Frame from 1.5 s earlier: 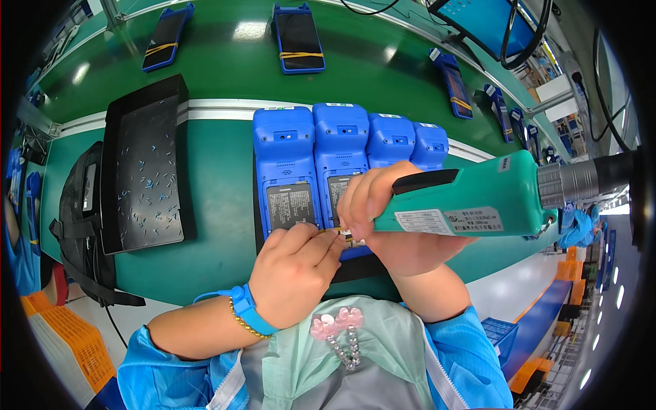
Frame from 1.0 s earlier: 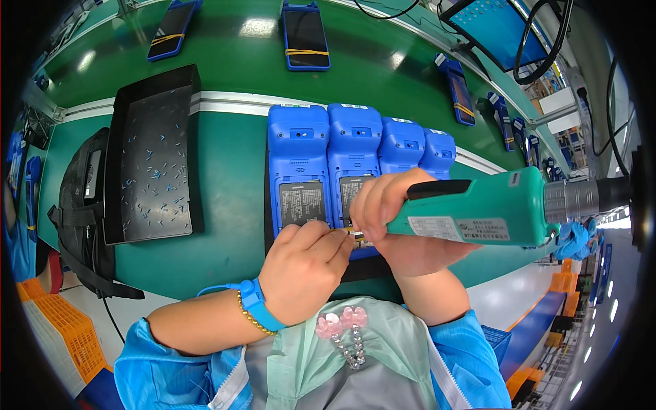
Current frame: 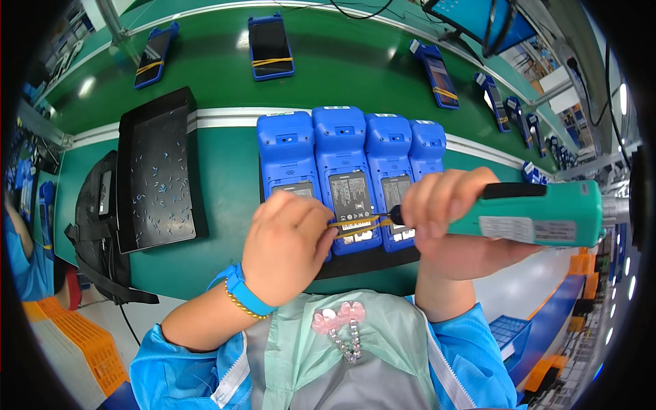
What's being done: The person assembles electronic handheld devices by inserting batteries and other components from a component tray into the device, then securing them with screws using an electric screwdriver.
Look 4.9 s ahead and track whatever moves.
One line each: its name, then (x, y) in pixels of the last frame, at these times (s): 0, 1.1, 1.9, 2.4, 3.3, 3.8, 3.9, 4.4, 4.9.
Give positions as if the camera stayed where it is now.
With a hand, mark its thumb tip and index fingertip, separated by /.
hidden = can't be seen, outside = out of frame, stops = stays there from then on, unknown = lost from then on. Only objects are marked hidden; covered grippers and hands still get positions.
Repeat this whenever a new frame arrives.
teal electric screwdriver: (523, 214) (493, 202) (490, 209) (538, 203) (503, 206) (506, 201) (519, 196) (527, 236) (520, 245)
left hand: (328, 240)/(330, 220) (373, 268)/(385, 253) (377, 266)/(377, 261) (374, 266)/(383, 255) (392, 263)/(409, 245) stops
right hand: (555, 245)/(459, 211) (519, 216)/(429, 205) (508, 217)/(420, 216) (559, 231)/(481, 199) (507, 208)/(441, 208) (526, 210)/(453, 205) (538, 211)/(465, 203) (543, 252)/(480, 234) (507, 242)/(471, 242)

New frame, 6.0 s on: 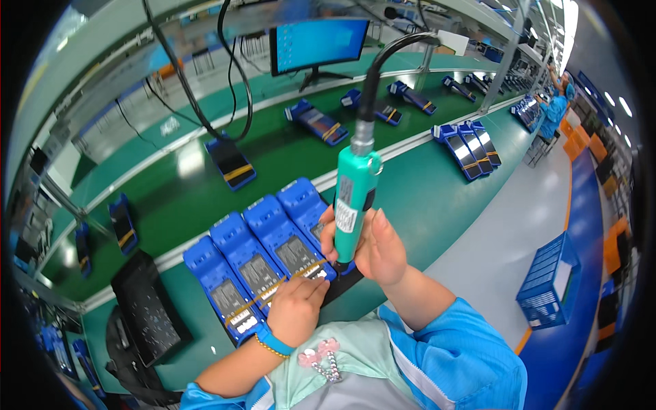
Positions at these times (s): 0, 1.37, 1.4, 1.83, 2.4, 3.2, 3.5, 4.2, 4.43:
teal electric screwdriver: (353, 197) (377, 215) (375, 216) (370, 231) (396, 216) (345, 261) (348, 256) (365, 198) (373, 203)
left hand: (320, 300)/(325, 284) (318, 299)/(326, 283) (318, 299)/(326, 283) (318, 301)/(327, 284) (319, 300)/(326, 285) (309, 301)/(298, 289) (311, 299)/(300, 285) (306, 306)/(297, 287) (308, 301)/(299, 282)
right hand: (382, 211)/(324, 215) (396, 211)/(339, 251) (393, 212)/(338, 252) (370, 227)/(334, 262) (412, 219)/(347, 250) (362, 251)/(309, 287) (366, 251)/(311, 284) (407, 187)/(331, 221) (405, 193)/(327, 235)

